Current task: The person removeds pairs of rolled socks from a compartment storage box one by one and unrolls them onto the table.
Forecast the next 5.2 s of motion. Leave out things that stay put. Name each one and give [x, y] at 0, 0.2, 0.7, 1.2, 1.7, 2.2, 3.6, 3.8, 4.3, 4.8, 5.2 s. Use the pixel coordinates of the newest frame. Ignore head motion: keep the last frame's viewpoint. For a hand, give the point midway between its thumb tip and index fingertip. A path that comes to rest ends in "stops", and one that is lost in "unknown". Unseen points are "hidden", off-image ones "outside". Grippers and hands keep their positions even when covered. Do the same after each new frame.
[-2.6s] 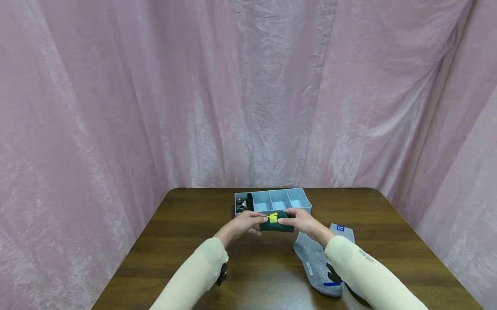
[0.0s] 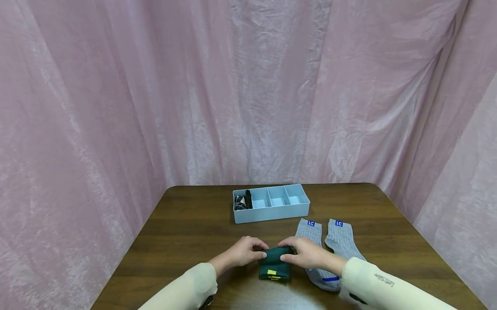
green sock with yellow marks: [275, 263] [275, 262] [275, 262] [276, 257] [276, 256] [276, 255] [274, 250] [274, 248] [274, 247] stops
left hand: [266, 252] [266, 250] [268, 250] [266, 246] [266, 243] [267, 242] [263, 234] [261, 230] [260, 227] stops
right hand: [277, 250] [277, 249] [277, 252] [277, 270] [274, 273] stops

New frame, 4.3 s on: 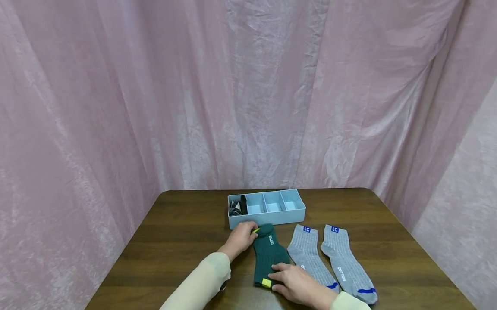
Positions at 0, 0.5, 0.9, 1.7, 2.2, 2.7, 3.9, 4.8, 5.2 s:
green sock with yellow marks: [269, 253] [269, 251] [270, 251] [270, 251] [271, 251] [267, 250] [247, 246] [249, 246] [253, 248]
left hand: [255, 232] [253, 230] [256, 229] [261, 237] [262, 234] [254, 236] [219, 251] [225, 260] [234, 267]
right hand: [267, 282] [267, 283] [267, 282] [267, 282] [266, 282] [266, 279] [272, 254] [268, 252] [274, 245]

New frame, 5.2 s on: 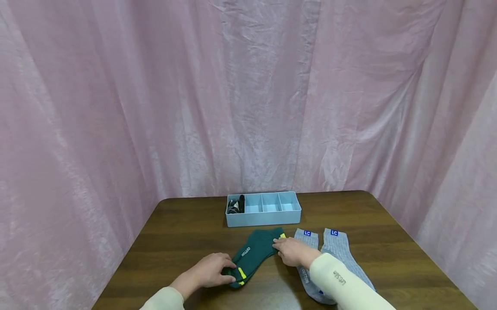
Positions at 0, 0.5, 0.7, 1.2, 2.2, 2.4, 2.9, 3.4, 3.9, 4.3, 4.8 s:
green sock with yellow marks: [253, 253] [258, 256] [259, 257] [270, 260] [278, 261] stops
green sock with yellow marks: [256, 259] [263, 262] [263, 262] [275, 264] [284, 264] stops
left hand: [234, 274] [244, 268] [250, 276] [269, 282] [278, 278] [274, 268] [258, 240] stops
right hand: [274, 250] [268, 244] [266, 249] [270, 246] [278, 246] [282, 242] [289, 244] [289, 240] stops

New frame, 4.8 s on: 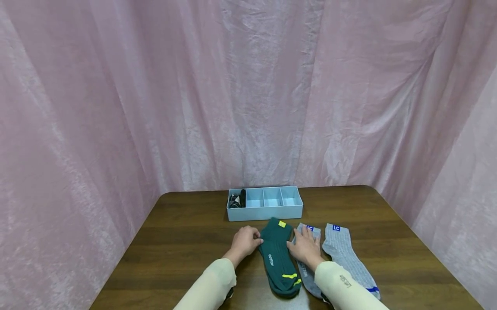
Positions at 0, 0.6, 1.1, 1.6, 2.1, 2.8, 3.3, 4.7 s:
green sock with yellow marks: [277, 253] [269, 251] [269, 251] [268, 251] [260, 251] [242, 254] hidden [250, 261]
left hand: [259, 239] [249, 235] [250, 236] [250, 236] [241, 237] [233, 239] unknown

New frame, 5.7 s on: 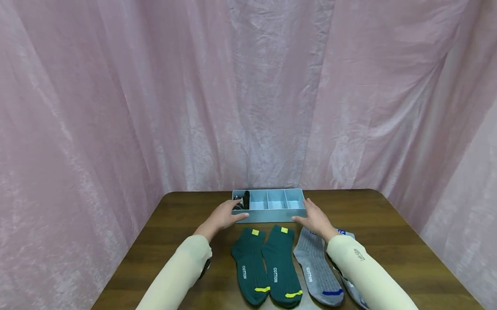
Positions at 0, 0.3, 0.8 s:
left hand: [242, 207] [241, 197] [247, 194]

